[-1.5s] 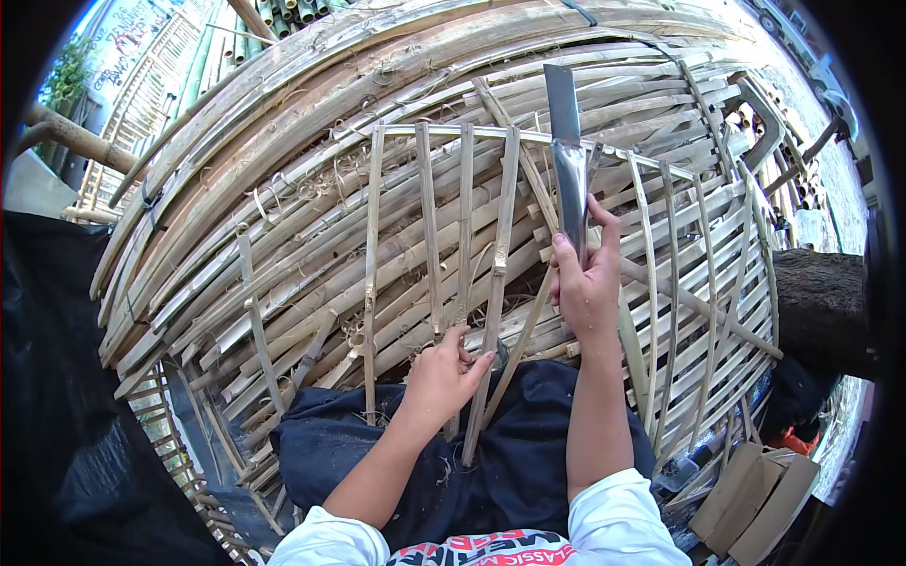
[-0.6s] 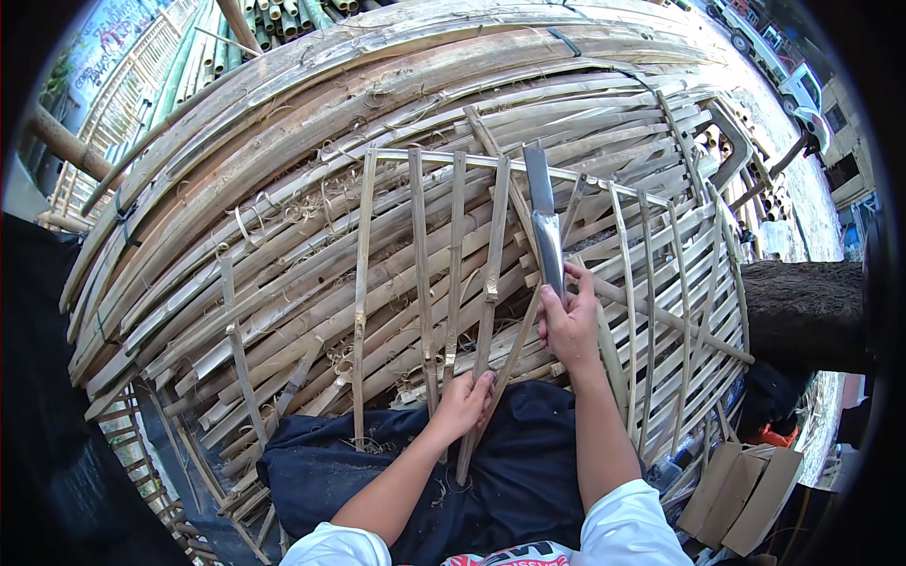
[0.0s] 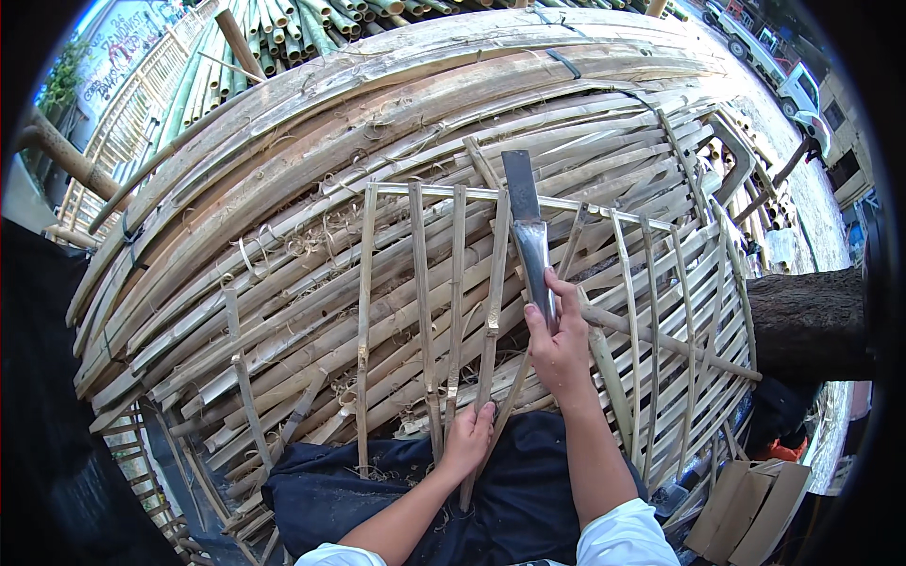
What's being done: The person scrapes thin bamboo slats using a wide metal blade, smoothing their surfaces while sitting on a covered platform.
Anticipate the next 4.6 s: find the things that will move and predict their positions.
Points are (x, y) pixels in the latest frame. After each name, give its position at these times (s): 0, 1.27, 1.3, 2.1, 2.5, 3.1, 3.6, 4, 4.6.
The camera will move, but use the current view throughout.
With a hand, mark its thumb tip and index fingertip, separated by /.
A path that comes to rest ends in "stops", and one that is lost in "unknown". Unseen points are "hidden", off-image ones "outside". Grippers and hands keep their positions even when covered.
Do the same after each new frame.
wide metal blade with steel handle: (531, 236) (543, 240) (544, 236) (532, 242) (532, 243) (533, 251) (549, 232) (531, 250) (535, 252)
right hand: (531, 308)/(544, 276) (535, 317)/(550, 283) (535, 316)/(550, 283) (534, 315)/(547, 284) (536, 316)/(547, 288) (542, 315)/(550, 285) (551, 312)/(561, 279) stops

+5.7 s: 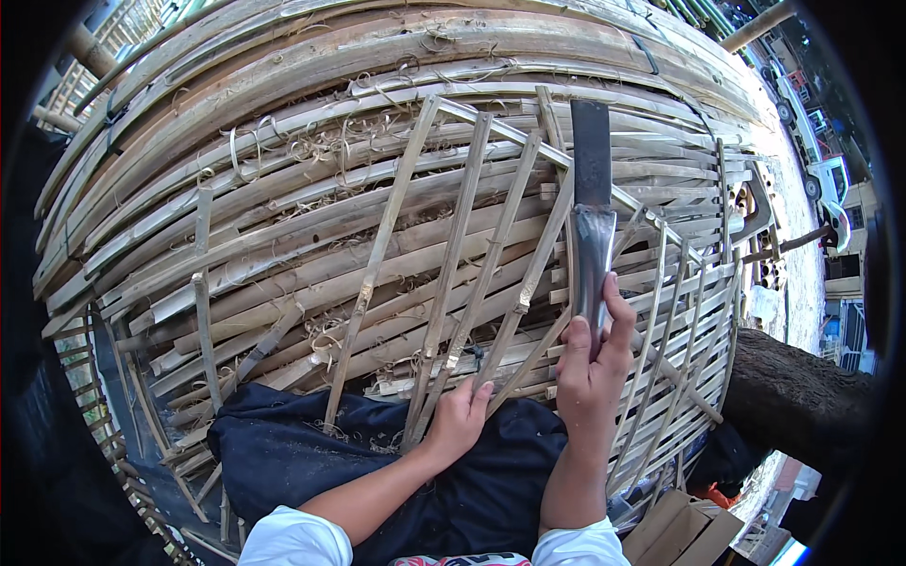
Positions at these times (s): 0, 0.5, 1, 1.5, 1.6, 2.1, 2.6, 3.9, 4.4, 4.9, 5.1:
wide metal blade with steel handle: (593, 221) (610, 220) (589, 226) (618, 228) (591, 223) (584, 222) (563, 216) (562, 220) (552, 216) (554, 219) (561, 221)
left hand: (487, 384)/(484, 390) (490, 384)/(485, 392) (489, 384)/(484, 392) (475, 383)/(468, 388) (471, 396)/(457, 388) (555, 185)/(539, 146) (551, 180)/(554, 148) (545, 182)/(550, 150) (542, 175)/(540, 144) (544, 188)/(546, 147) (549, 187)/(551, 146)
right hand: (579, 319)/(603, 277) (590, 312)/(607, 275) (585, 293)/(601, 263) (566, 294)/(594, 278) (543, 289)/(571, 272) (531, 279)/(561, 270) (511, 279)/(545, 267) (510, 283)/(545, 268) (502, 283)/(542, 269) (504, 283)/(543, 269) (513, 286)/(549, 271)

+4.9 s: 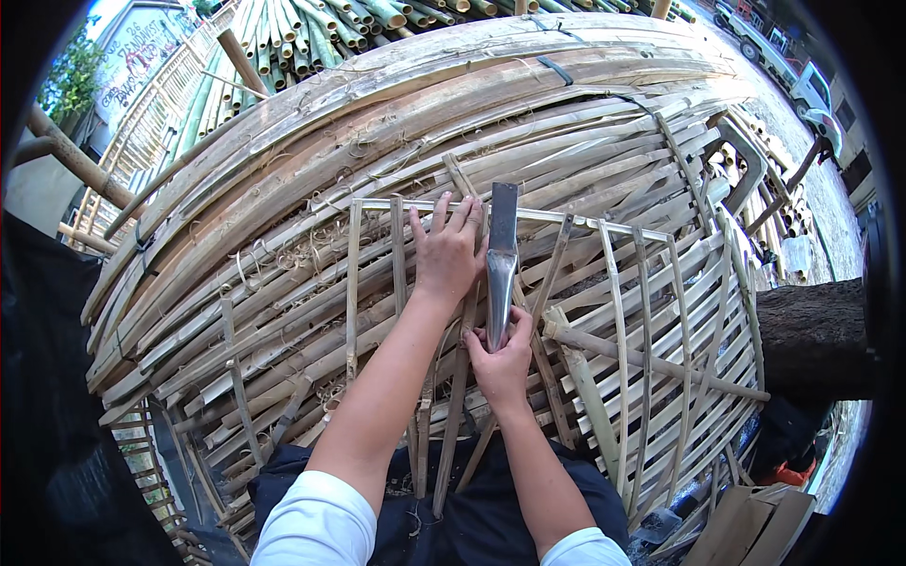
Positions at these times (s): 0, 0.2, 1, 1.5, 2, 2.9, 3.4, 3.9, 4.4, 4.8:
wide metal blade with steel handle: (500, 263) (508, 263) (515, 263) (520, 254) (516, 254) (521, 245) (562, 301) (562, 295) (532, 261) (512, 248)
right hand: (469, 331)/(504, 310) (478, 332)/(511, 310) (522, 329)/(532, 290) (528, 322)/(538, 280) (528, 313)/(533, 275) (532, 315)/(537, 276) (559, 373)/(580, 339) (555, 369)/(575, 333) (532, 332)/(550, 292) (519, 309)/(529, 279)

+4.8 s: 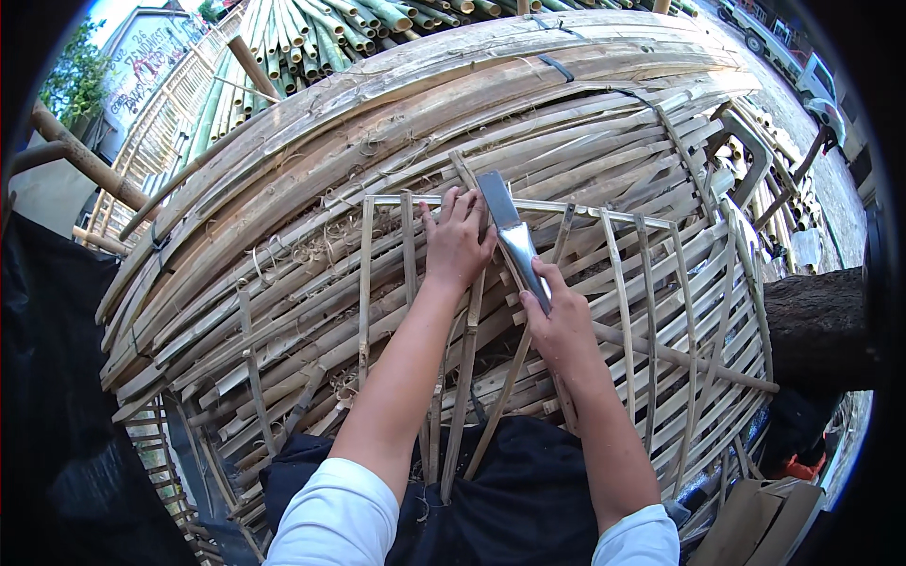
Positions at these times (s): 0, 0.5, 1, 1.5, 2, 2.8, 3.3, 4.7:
wide metal blade with steel handle: (515, 238) (517, 232) (517, 241) (583, 298) (591, 291) (519, 242) (513, 241) (526, 237)
right hand: (524, 297)/(533, 267) (527, 299)/(532, 263) (531, 302)/(538, 269) (576, 361)/(597, 335) (581, 358)/(600, 332) (532, 303)/(538, 268) (528, 293)/(533, 261) (550, 292)/(552, 266)

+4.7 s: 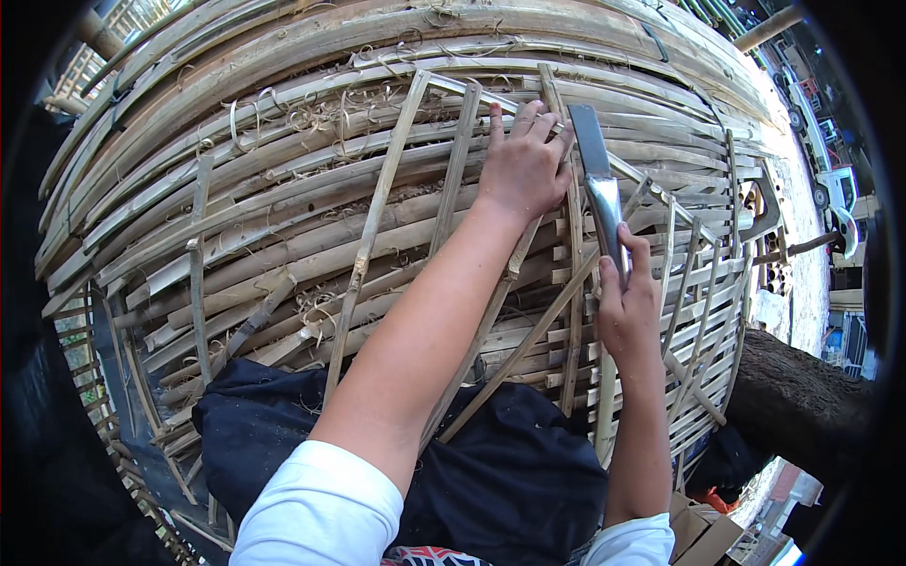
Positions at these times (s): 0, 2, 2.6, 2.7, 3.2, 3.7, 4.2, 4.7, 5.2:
wide metal blade with steel handle: (603, 191) (622, 173) (617, 172) (609, 176) (602, 177) (610, 169) (610, 167) (623, 162) (601, 170)
right hand: (610, 261)/(618, 234) (610, 252)/(620, 228) (622, 240)/(633, 213) (616, 236)/(624, 217) (617, 236)/(625, 212) (627, 229)/(634, 212) (617, 240)/(629, 215) (627, 233)/(635, 211) (619, 232)/(626, 213)

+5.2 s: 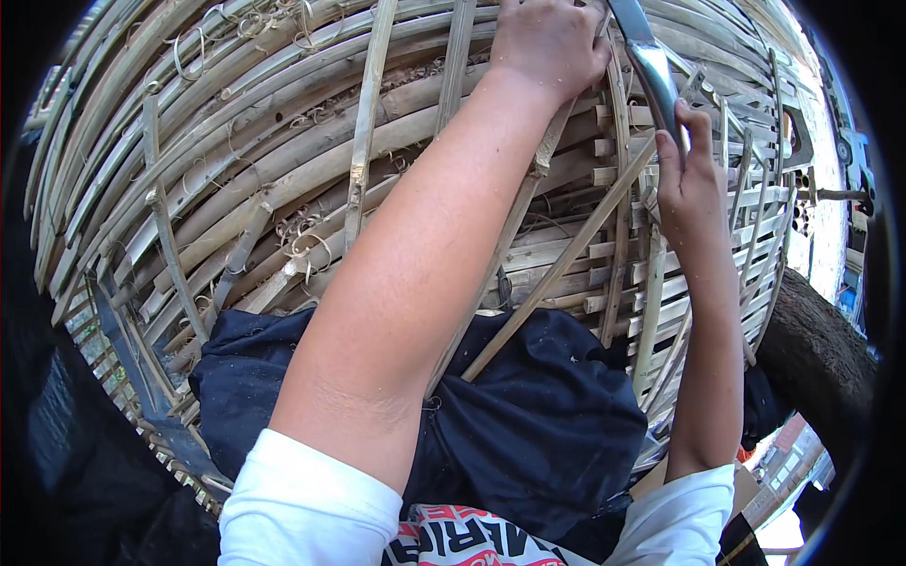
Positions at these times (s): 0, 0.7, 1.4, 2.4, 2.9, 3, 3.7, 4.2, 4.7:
wide metal blade with steel handle: (648, 61) (682, 39) (685, 41) (654, 67) (657, 69) (669, 56) (655, 71) (646, 71) (655, 75)
left hand: (605, 29)/outside (607, 49)/(603, 9) (602, 41)/(597, 3) (606, 46)/(602, 12) (610, 43)/(606, 6) (606, 42)/(602, 6) (608, 49)/(606, 12) (600, 38)/(597, 0) (609, 42)/(604, 3)
right hand: (674, 137)/(680, 116) (696, 138)/(706, 111) (678, 135)/(688, 106) (676, 145)/(686, 119) (680, 140)/(689, 118) (691, 138)/(701, 111) (673, 136)/(680, 112) (663, 142)/(673, 121) (671, 147)/(682, 126)

